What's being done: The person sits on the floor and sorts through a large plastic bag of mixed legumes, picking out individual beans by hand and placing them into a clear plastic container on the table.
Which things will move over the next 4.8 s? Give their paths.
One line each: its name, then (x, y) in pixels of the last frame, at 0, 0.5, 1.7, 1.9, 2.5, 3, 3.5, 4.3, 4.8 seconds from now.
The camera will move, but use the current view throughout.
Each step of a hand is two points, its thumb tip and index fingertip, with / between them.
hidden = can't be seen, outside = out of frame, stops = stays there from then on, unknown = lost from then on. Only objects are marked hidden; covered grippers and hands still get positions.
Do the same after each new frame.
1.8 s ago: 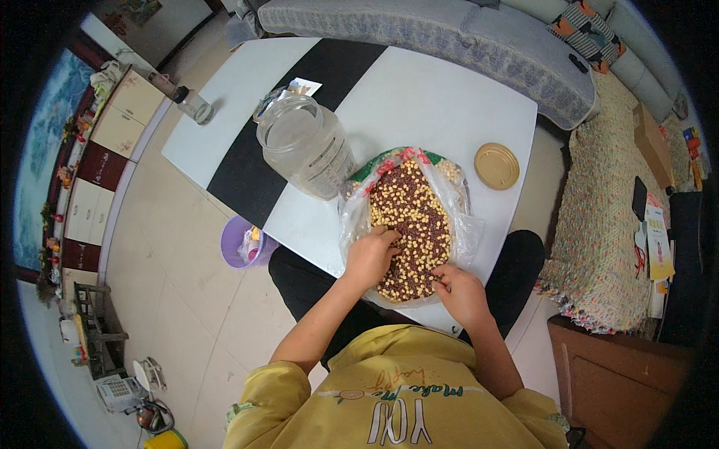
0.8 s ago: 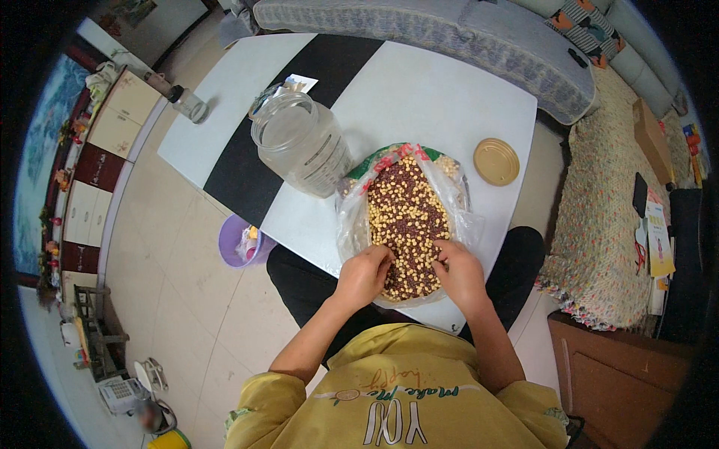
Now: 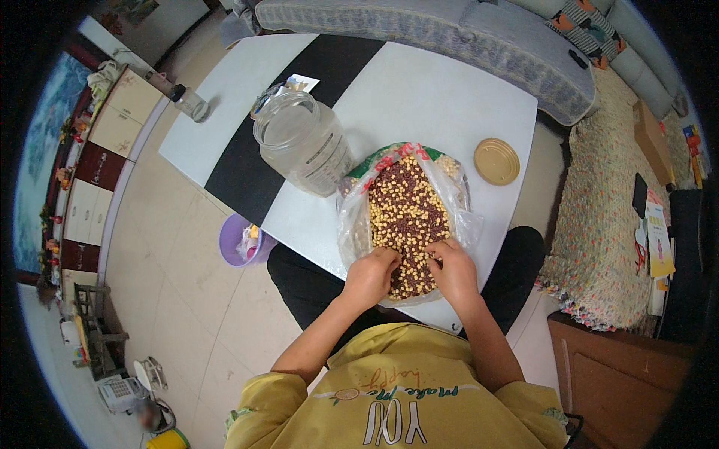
left hand: (395, 266)/(395, 262) (329, 191)/(335, 183) (379, 267)/(374, 258) (394, 268)/(400, 255) (390, 269)/(391, 261) (396, 276)/(396, 267) (377, 257)/(374, 256) (358, 201)/(365, 188) (388, 235)/(393, 218)
right hand: (431, 261)/(429, 252) (433, 261)/(434, 260) (442, 268)/(444, 258) (439, 269)/(440, 259) (433, 271)/(435, 264) (412, 280)/(411, 268) (422, 272)/(420, 265) (429, 270)/(431, 266) (427, 274)/(429, 267)

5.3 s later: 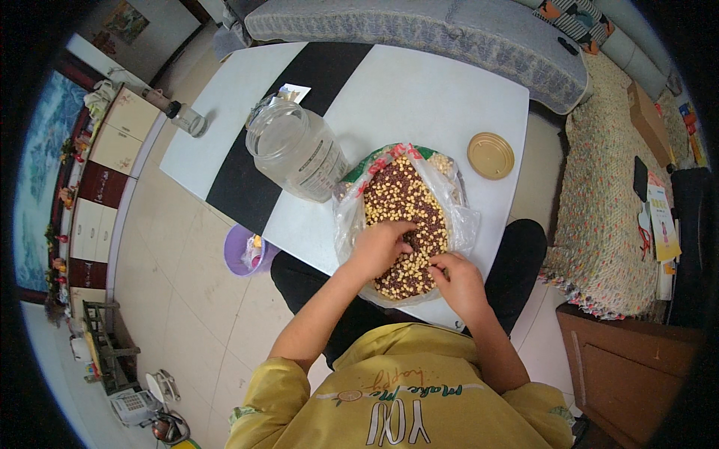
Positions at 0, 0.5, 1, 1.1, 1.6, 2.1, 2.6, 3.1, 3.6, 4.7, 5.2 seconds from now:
left hand: (406, 246)/(411, 229) (407, 247)/(410, 234) (391, 265)/(390, 246) (394, 265)/(392, 251) (394, 271)/(396, 261) (397, 278)/(398, 265) (402, 285)/(406, 271) (396, 280)/(394, 269) (390, 280)/(389, 272) (273, 143)/(275, 118) (390, 270)/(392, 257)
right hand: (431, 270)/(433, 263) (438, 270)/(440, 261) (434, 267)/(438, 250) (429, 267)/(433, 249) (432, 267)/(433, 262) (436, 271)/(436, 260) (440, 270)/(440, 261) (443, 272)/(441, 264) stops

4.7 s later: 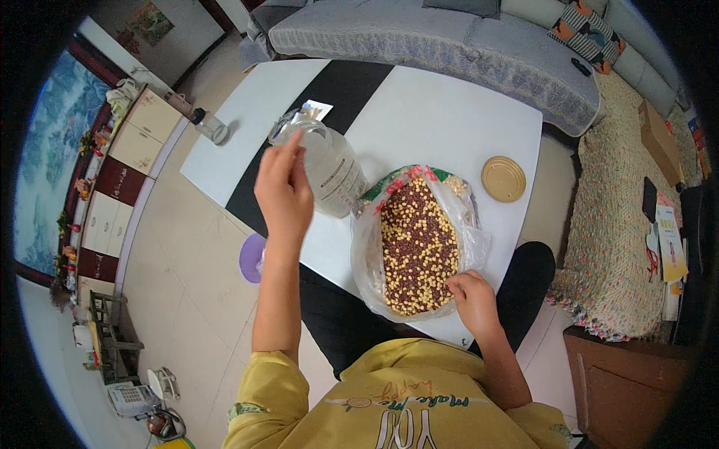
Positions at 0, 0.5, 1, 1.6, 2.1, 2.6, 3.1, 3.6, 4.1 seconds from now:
left hand: (299, 158)/(302, 135) (402, 287)/(405, 274) (403, 296)/(405, 285) (412, 296)/(413, 287) (409, 298)/(409, 291) (405, 297)/(405, 292) (275, 146)/(271, 134) (403, 299)/(405, 283) (408, 313)/(408, 296)
right hand: (453, 287)/(451, 284) (444, 293)/(450, 288) (450, 292)/(448, 286) (448, 294)/(448, 286) (447, 293)/(447, 285) (447, 293)/(447, 285) (447, 292)/(447, 284) (449, 290)/(451, 274) (445, 302)/(451, 283)

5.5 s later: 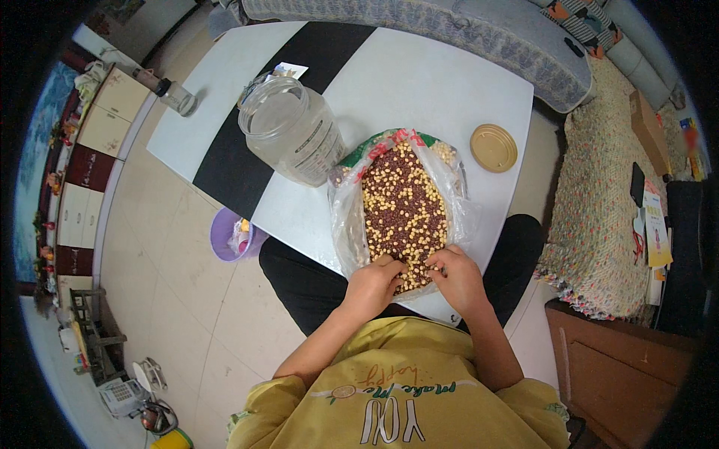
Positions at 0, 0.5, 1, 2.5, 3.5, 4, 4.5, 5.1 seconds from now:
left hand: (398, 281)/(400, 272) (399, 279)/(398, 273) (392, 272)/(389, 267) (364, 223)/(369, 211) (420, 196)/(418, 194) (391, 217)/(387, 216) (200, 227)/(197, 224) (351, 248)/(351, 240)
right hand: (433, 272)/(432, 262) (435, 268)/(430, 255) (428, 264)/(426, 256) (430, 264)/(432, 261) (432, 265)/(435, 262) (436, 264)/(439, 260) (443, 261)/(446, 257) (449, 259)/(453, 253)

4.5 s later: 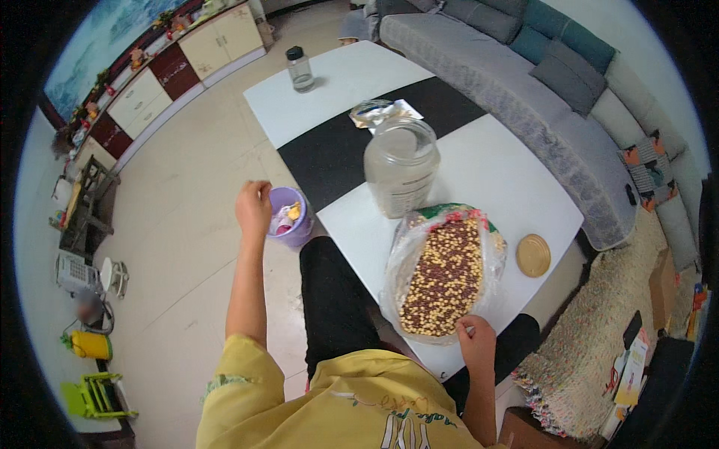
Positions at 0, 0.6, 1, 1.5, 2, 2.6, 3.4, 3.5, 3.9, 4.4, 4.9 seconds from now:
left hand: (271, 191)/(269, 187) (394, 280)/(397, 274) (399, 293)/(398, 288) (426, 275)/(423, 273) (420, 258)/(422, 255) (423, 229)/(433, 222) (428, 309)/(431, 303) (423, 316)/(428, 310) (406, 313)/(409, 308) (410, 314)/(413, 310) (431, 294)/(443, 281)
right hand: (457, 325)/(461, 322) (463, 325)/(468, 322) (456, 325)/(459, 322) (456, 327)/(460, 324) (458, 331)/(461, 328) (455, 329)/(459, 326) (465, 262)/(467, 258) (465, 241)/(465, 234) (459, 233)/(459, 225) (460, 236)/(461, 236) (451, 291)/(446, 290)

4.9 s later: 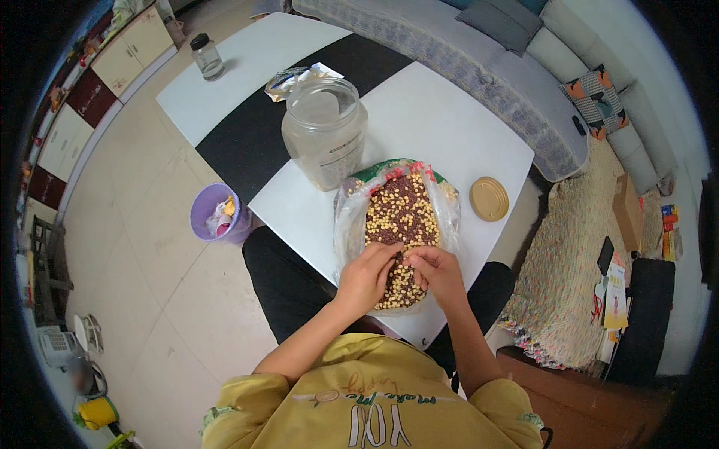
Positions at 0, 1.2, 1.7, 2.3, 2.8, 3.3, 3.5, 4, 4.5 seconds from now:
left hand: (390, 264)/(399, 248) (408, 277)/(412, 268) (222, 205)/(221, 206) (323, 255)/(325, 249) (357, 287)/(359, 272) (383, 287)/(383, 275) (383, 281)/(380, 275) (368, 269)/(378, 255) (377, 275)/(375, 269)
right hand: (411, 255)/(405, 255) (418, 271)/(416, 254) (422, 271)/(419, 263) (423, 291)/(426, 288) (409, 310)/(419, 298) (408, 295)/(412, 286) (411, 296)/(415, 286) (417, 294)/(423, 280) (435, 284)/(444, 267)

